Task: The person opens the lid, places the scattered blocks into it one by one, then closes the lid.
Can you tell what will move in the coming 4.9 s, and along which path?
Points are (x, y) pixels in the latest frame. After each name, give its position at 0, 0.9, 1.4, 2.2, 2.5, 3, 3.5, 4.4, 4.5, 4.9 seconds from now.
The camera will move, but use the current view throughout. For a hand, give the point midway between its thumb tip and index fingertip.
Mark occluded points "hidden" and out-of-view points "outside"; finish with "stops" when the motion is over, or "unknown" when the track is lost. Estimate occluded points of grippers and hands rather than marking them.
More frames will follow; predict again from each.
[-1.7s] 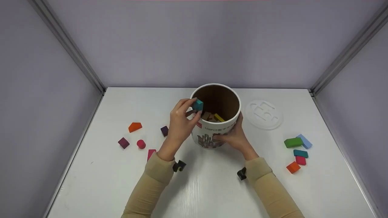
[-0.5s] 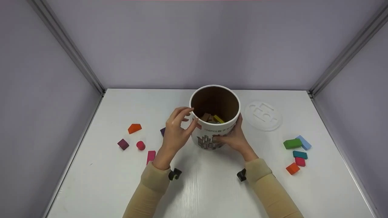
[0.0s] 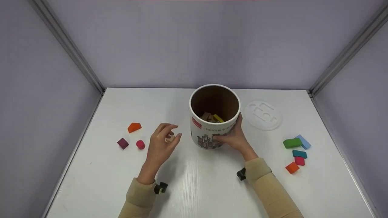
natural wood cube: (171, 139) (171, 139) (171, 139) (172, 142) (172, 145) (171, 144) (173, 133) (192, 112) (195, 110) (205, 107)
left hand: (178, 130) (170, 146) (174, 145) (172, 146) (170, 147) (170, 143) (172, 133) (190, 113) (193, 111) (203, 108)

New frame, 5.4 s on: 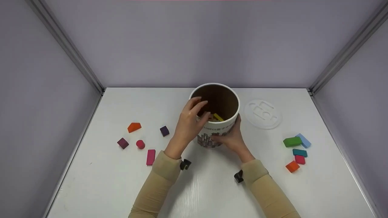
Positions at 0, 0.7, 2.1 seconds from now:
left hand: (207, 108) (183, 119) (168, 132)

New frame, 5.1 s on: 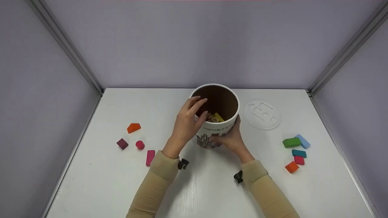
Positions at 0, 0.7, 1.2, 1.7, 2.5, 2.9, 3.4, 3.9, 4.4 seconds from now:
long flat pink block: (150, 157) (150, 157) (150, 157) (151, 156) (151, 152) (153, 147) (164, 129) (191, 108) (203, 102)
left hand: (206, 105) (172, 135) (154, 151) (152, 156) (152, 151) (155, 145) (165, 129) (192, 109) (204, 102)

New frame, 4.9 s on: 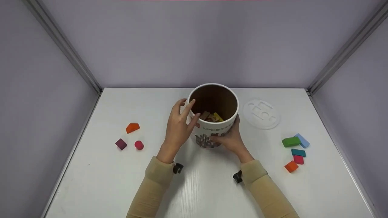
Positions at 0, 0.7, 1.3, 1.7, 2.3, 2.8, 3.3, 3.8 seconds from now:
pink cylinder block: (139, 145) hidden hidden (142, 143) (145, 143) (157, 130) (177, 115) (193, 109)
left hand: (196, 107) (153, 127) (142, 139) (141, 142) (145, 141) (158, 129) (178, 115) (194, 109)

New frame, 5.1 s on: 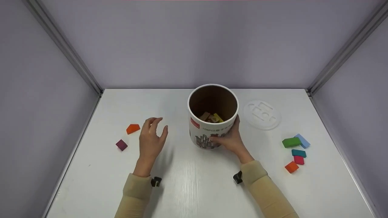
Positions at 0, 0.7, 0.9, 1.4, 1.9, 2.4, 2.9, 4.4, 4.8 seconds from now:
plum cube: (121, 145) hidden hidden hidden (128, 146) (134, 139) (154, 124) hidden hidden
left hand: (163, 123) (129, 138) (126, 140) (127, 142) (126, 143) (134, 136) (156, 123) (195, 107) (168, 117)

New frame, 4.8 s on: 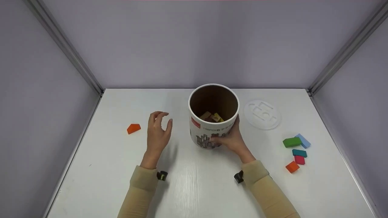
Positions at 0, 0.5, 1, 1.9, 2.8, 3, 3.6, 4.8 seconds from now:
orange trapezoid block: (133, 128) (133, 128) (133, 128) (140, 128) (143, 127) (149, 120) (174, 107) hidden
left hand: (169, 117) (144, 122) (138, 127) (137, 131) (143, 129) (148, 121) (174, 108) (199, 104)

